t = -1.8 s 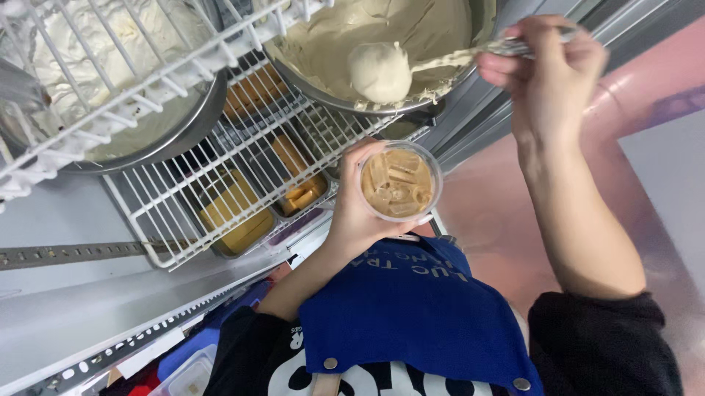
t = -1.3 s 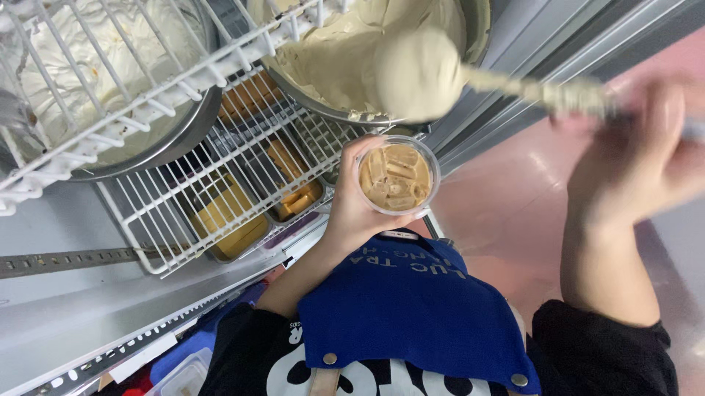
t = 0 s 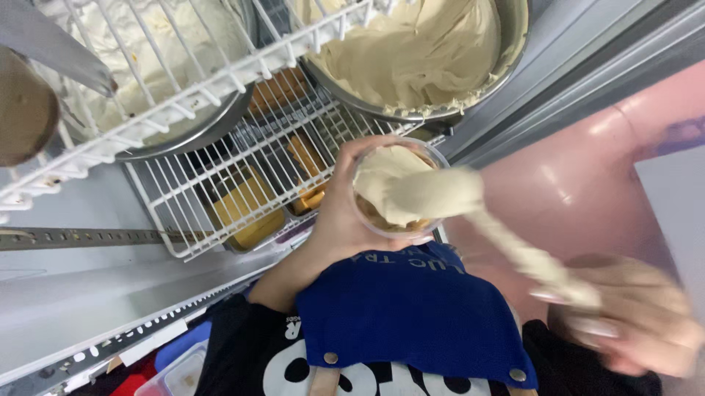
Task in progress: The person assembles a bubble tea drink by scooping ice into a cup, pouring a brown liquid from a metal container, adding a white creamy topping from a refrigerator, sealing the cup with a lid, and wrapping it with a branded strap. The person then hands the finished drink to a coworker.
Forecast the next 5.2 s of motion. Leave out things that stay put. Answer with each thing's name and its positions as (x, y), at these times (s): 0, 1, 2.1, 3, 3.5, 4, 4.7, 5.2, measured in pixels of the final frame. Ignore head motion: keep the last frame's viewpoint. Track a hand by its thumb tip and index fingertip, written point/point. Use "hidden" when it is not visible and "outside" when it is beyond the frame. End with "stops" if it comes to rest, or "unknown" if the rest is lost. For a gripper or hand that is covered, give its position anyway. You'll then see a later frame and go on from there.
clear plastic cup of milk tea: (397, 189) (387, 171) (395, 166) (418, 186) (424, 178) (412, 170) (408, 293) outside
cream-coated long spoon: (496, 233) (473, 41) (482, 191) (522, 234) (509, 222) (476, 105) hidden hidden
left hand: (424, 244)/(391, 143) (413, 209)/(373, 136) (421, 210)/(381, 124) (423, 245)/(414, 138) (431, 233)/(415, 131) (431, 208)/(398, 126) (418, 348)/(397, 242) outside
right hand: (612, 366)/(591, 317) (573, 5)/(551, 11) (587, 303)/(580, 270) (684, 366)/(637, 317) (676, 349)/(629, 305) (582, 75)/(566, 93) outside outside

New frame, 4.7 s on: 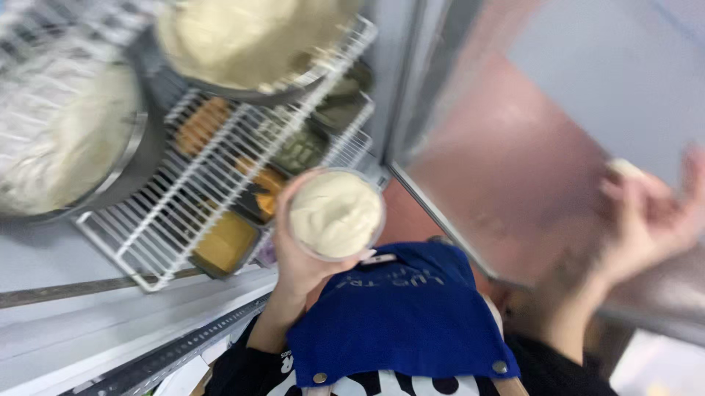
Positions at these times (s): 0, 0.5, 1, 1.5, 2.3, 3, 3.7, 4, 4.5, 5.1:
clear plastic cup of milk tea: (335, 215) outside outside outside outside outside outside outside hidden hidden
glass refrigerator door: (551, 143) (551, 143) (430, 277) hidden hidden hidden hidden hidden hidden hidden
left hand: (362, 256)/(309, 176) outside/(399, 388) outside outside outside outside unknown
right hand: (642, 180)/outside (584, 368)/(569, 347) outside outside outside outside outside outside outside outside

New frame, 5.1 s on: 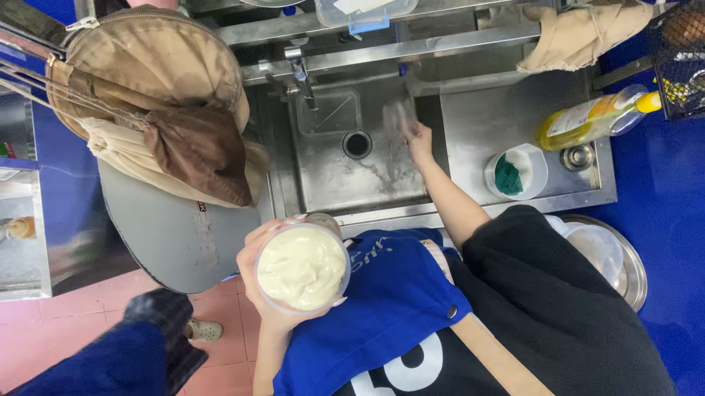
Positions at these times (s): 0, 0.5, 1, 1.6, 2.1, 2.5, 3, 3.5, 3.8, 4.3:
clear plastic cup of milk tea: (303, 267) (309, 269) (283, 290) outside outside outside outside outside outside outside
left hand: (349, 294)/(276, 233) (354, 295)/(280, 234) (335, 314)/(250, 259) outside outside outside outside outside outside outside
right hand: (398, 111)/(396, 107) (455, 57)/(461, 68) (411, 82)/(404, 74) (298, 234)/(284, 228) (123, 353)/(120, 342) outside outside outside outside outside

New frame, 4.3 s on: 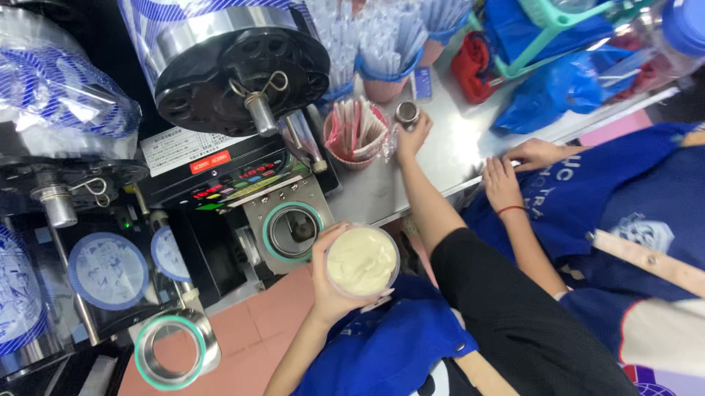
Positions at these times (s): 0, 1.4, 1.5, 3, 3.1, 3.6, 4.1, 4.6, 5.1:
clear plastic cup of milk tea: (361, 262) (409, 187) (408, 187) (406, 182) (406, 182) (407, 181) (409, 183) (402, 188) (402, 188)
small metal powder shaker: (408, 114) (433, 180) (431, 179) (419, 176) (423, 174) (428, 177) (452, 150) (400, 137) (400, 137)
left hand: (387, 292)/(341, 230) (430, 196)/(393, 164) (430, 198)/(393, 164) (433, 197)/(385, 155) (433, 198)/(384, 157) (429, 201)/(383, 161) (425, 201)/(381, 164) (412, 218)/(375, 183) (394, 212)/(380, 196)
right hand: (394, 106)/(427, 88) (440, 195)/(430, 168) (438, 194)/(425, 169) (431, 182)/(411, 166) (434, 184)/(412, 165) (439, 189)/(421, 169) (422, 160)/(442, 125) (406, 148)/(437, 96) (480, 175)/(500, 164)

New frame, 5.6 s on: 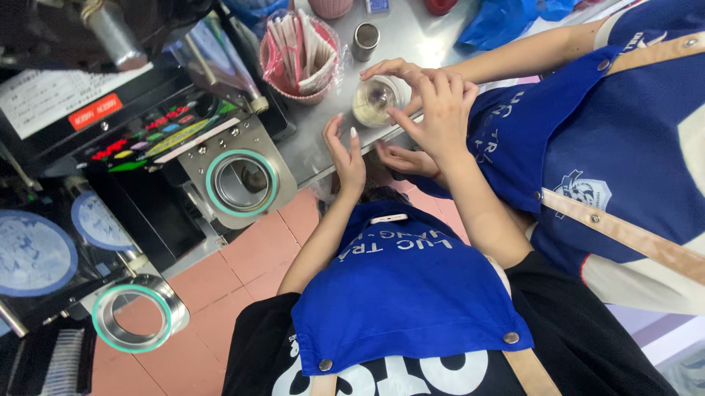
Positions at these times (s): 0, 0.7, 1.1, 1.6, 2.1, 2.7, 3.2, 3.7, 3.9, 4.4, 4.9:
clear plastic cup of milk tea: (374, 103) (374, 103) (374, 103) (371, 92) (371, 100) (361, 114) (372, 106) stops
red tape dispenser: (438, 7) (438, 7) (438, 7) (438, 7) (438, 7) (438, 7) outside (417, 51) (407, 65) (408, 60) (411, 45)
left hand: (354, 131)/(339, 115) (402, 222)/(405, 206) (422, 237)/(441, 215) (377, 132)/(338, 102) (387, 112)/(354, 76) (379, 128)/(342, 95) (382, 155)/(375, 164) (431, 38)/outside (420, 75)/(432, 15) (432, 53)/(424, 6) (449, 59)/(438, 58)
right hand: (395, 112)/(418, 79) (370, 208)/(353, 194) (427, 219)/(393, 202) (374, 130)/(399, 77) (353, 114)/(375, 54) (425, 10)/outside outside (407, 48)/(438, 27) (410, 63)/(425, 48) (413, 59)/(400, 72) (406, 49)/(403, 49)

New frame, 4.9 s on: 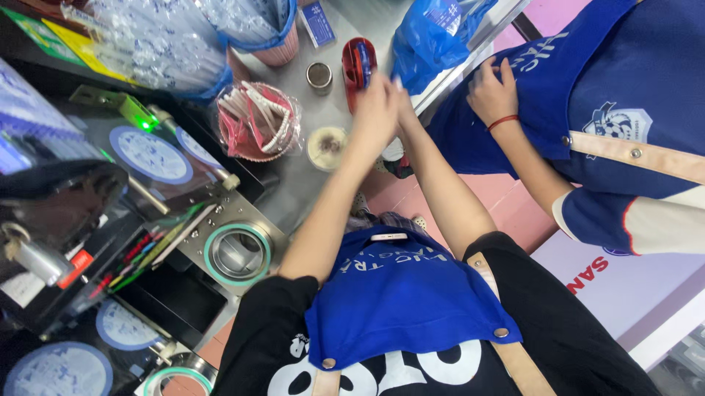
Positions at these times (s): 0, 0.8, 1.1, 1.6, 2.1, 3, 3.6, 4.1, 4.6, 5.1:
blue printed tape strip: hidden (402, 134) (429, 181) (409, 200) (324, 131) (327, 143) stops
blue printed tape strip: hidden hidden hidden hidden hidden hidden hidden (412, 147) (435, 185) (347, 132)
left hand: (399, 74)/(388, 74) (375, 92)/(361, 83) (395, 88)/(367, 66) (340, 170)/(319, 169) (286, 186)/(274, 189) (317, 148)/(296, 146) (367, 140)/(360, 137) (387, 91)/(371, 75) (392, 127)/(388, 105) (264, 160)/(253, 159)
right hand: (354, 76)/(351, 76) (400, 157)/(402, 161) (450, 226)/(446, 229) (471, 197)/(468, 207) (367, 32)/(373, 33) (345, 153)/(345, 151) (370, 61)/(374, 58) (426, 167)/(424, 171) (458, 214)/(454, 219) (412, 104)/(418, 107)

